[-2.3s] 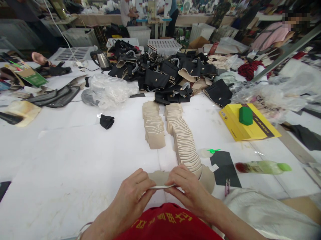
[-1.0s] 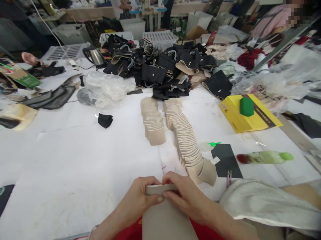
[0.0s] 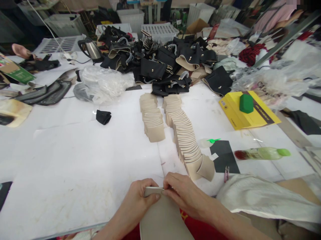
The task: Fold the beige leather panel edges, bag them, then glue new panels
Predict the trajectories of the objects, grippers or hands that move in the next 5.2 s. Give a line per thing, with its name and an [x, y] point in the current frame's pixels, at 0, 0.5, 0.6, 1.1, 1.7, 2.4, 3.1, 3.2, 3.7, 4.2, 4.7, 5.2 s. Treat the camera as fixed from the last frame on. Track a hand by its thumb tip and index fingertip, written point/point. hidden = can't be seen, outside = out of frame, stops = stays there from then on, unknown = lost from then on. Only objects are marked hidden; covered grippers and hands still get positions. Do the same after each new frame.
beige leather panel: [161, 217] [160, 225] [160, 227] [161, 227] [162, 226] [163, 222] [163, 220] [165, 219] [168, 213] [166, 214] [216, 207] hidden
left hand: [160, 195]/[158, 198] [158, 193]/[156, 203] [155, 196]/[155, 204] [157, 198]/[158, 207] [155, 199]/[162, 207] [156, 196]/[159, 196] [159, 190]/[159, 201] [161, 190]/[161, 197] [169, 188]/[169, 199] [170, 187]/[171, 196] [179, 176]/[173, 184] [154, 137]/[151, 128]
right hand: [166, 191]/[165, 193] [162, 196]/[161, 198] [163, 198]/[162, 200] [166, 196]/[162, 199] [166, 201]/[162, 200] [165, 196]/[170, 200] [176, 197]/[182, 208] [178, 195]/[183, 207] [176, 198]/[175, 199] [172, 191]/[173, 199] [233, 201]/[225, 208] unknown

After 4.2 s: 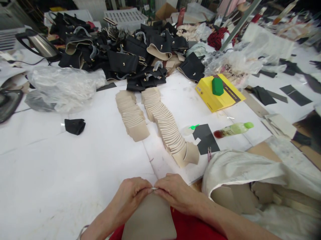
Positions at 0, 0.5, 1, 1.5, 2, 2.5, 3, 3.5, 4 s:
beige leather panel: [150, 217] [198, 192] hidden hidden hidden hidden hidden hidden hidden
left hand: [152, 187]/[154, 196] [163, 171]/[159, 180] [136, 137]/[130, 128] [134, 132]/[135, 124] [135, 130]/[136, 122] [135, 129]/[137, 124] [134, 127]/[133, 117] [135, 126]/[135, 118] [136, 126]/[135, 114]
right hand: [155, 191]/[158, 197] [211, 182]/[206, 189] unknown

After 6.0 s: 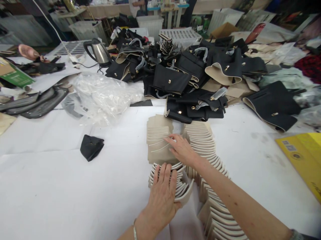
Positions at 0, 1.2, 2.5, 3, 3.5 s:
large stack of beige leather panels: [170, 177] [169, 174] [170, 196] [166, 208] outside
left hand: [180, 201]/[177, 172] [186, 200]/[177, 170] [177, 207]/[161, 184] unknown
right hand: [172, 148]/[164, 138] [165, 152]/[165, 142] [176, 187]/[161, 177] [178, 206]/[165, 189] outside

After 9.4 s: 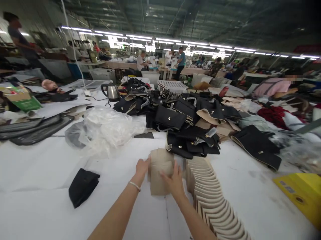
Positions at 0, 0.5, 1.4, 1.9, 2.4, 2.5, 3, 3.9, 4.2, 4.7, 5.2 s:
small stack of beige leather panels: [161, 171] [163, 169] outside outside outside outside hidden hidden hidden hidden hidden
right hand: [163, 172]/[177, 161] [164, 164]/[172, 158] outside/[158, 222] outside outside outside outside outside outside outside unknown

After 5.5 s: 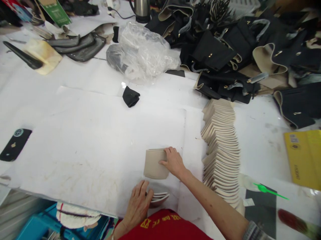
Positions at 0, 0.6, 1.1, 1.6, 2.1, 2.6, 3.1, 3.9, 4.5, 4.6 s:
small stack of beige leather panels: [153, 198] [157, 194] [155, 196] [151, 206] [176, 204] [175, 206] [172, 210] [164, 212] [165, 208] [165, 208]
beige leather panel: [156, 164] [154, 177] hidden hidden hidden hidden hidden hidden hidden hidden
beige leather panel: hidden [159, 159] [158, 163] [151, 195] hidden hidden hidden hidden hidden hidden
beige leather panel: [236, 214] [236, 214] [236, 214] [236, 214] [236, 214] [236, 222] outside [182, 201] [173, 202] [173, 201]
left hand: [145, 196]/[151, 191] [150, 192]/[153, 193] [151, 194]/[158, 188] [150, 205]/[155, 205] [165, 205]/[173, 208] [165, 210]/[174, 209] [163, 214]/[177, 209] [165, 223]/[171, 218] stops
right hand: [161, 160]/[163, 152] [163, 180]/[162, 181] [161, 161]/[161, 149] [160, 211]/[155, 202] [252, 229]/[241, 208] [249, 228]/[242, 217] outside [196, 219]/[189, 206] [179, 214]/[171, 203] [178, 215]/[170, 204]

